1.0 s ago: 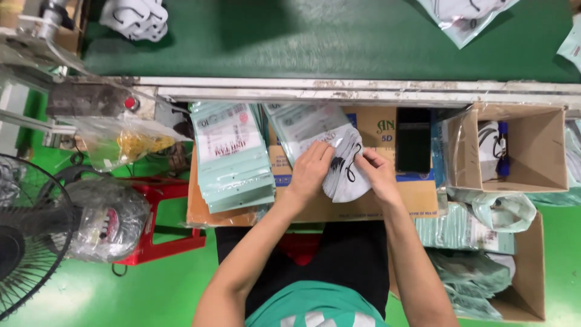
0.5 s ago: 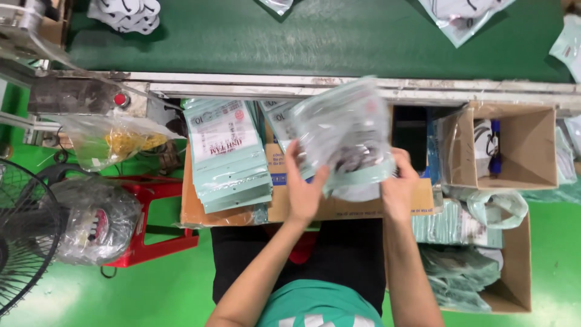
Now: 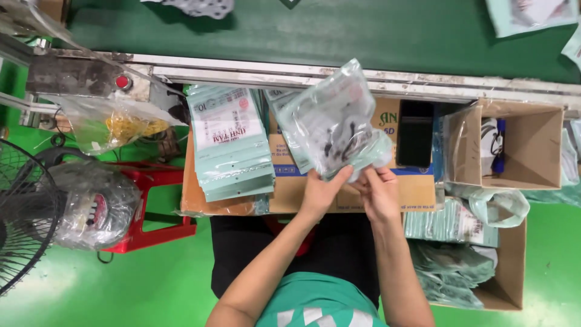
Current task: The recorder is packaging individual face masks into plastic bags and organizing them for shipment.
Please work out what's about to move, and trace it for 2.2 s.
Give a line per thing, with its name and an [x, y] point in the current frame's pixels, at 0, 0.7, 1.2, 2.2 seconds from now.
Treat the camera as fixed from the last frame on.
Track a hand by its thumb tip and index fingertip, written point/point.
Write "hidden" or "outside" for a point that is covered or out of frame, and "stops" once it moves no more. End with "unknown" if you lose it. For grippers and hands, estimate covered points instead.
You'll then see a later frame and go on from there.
mint-green and clear plastic mask bag: [334, 125] [350, 161] [371, 182] [441, 163]
stack of white face masks with black ear loops: [345, 141] [343, 162] [371, 184] hidden
left hand: [348, 169]/[345, 161] [375, 202]/[374, 192] [339, 169]/[339, 161] [361, 176]/[361, 149]
right hand: [364, 169]/[360, 169] [373, 175]/[376, 161] [407, 168]/[408, 161] [455, 170]/[460, 170]

